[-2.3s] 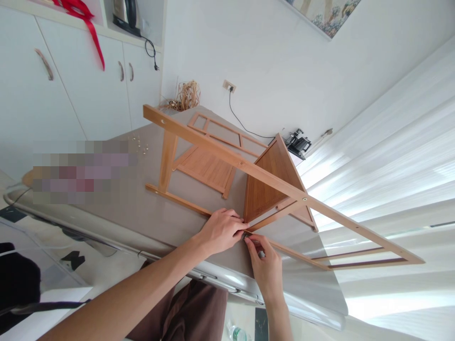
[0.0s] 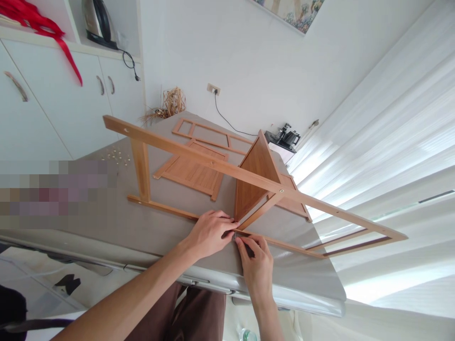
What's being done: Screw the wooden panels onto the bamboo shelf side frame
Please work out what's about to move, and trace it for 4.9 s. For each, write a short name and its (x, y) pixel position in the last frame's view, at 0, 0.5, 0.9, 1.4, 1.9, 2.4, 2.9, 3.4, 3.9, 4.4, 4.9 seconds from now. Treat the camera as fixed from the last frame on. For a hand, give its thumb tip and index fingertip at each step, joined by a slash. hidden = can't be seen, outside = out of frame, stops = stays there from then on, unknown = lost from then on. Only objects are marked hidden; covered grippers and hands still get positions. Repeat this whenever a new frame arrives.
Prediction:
small metal hex key: (236, 236) (236, 237) (237, 235) (236, 236) (236, 236) (238, 235) (236, 236) (240, 242) (248, 243) (242, 237) (237, 235)
right hand: (241, 240)/(239, 239) (241, 243)/(237, 240) (242, 243)/(237, 239) (243, 244)/(236, 239) (243, 245)/(235, 239) (245, 246)/(235, 239) (243, 243)/(237, 241) (244, 247)/(239, 245) (255, 247)/(247, 240) (246, 243)/(243, 241) (241, 239)/(238, 242)

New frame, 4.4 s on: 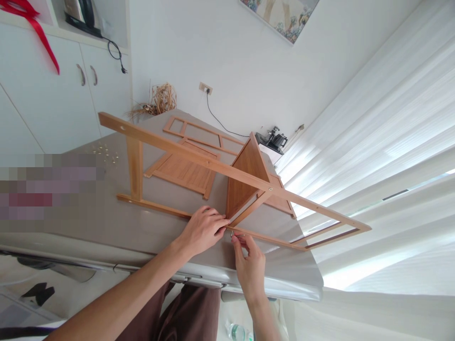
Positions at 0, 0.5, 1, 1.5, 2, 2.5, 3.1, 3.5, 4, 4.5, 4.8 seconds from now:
right hand: (237, 239)/(234, 238) (232, 235)/(229, 239) (228, 236)/(223, 239) (232, 233)/(233, 237) (230, 236)/(230, 238) (227, 236)/(225, 236) (233, 234)/(235, 237) (232, 235)/(231, 235) (229, 234)/(225, 234) (233, 234)/(235, 236) (232, 236)/(233, 236)

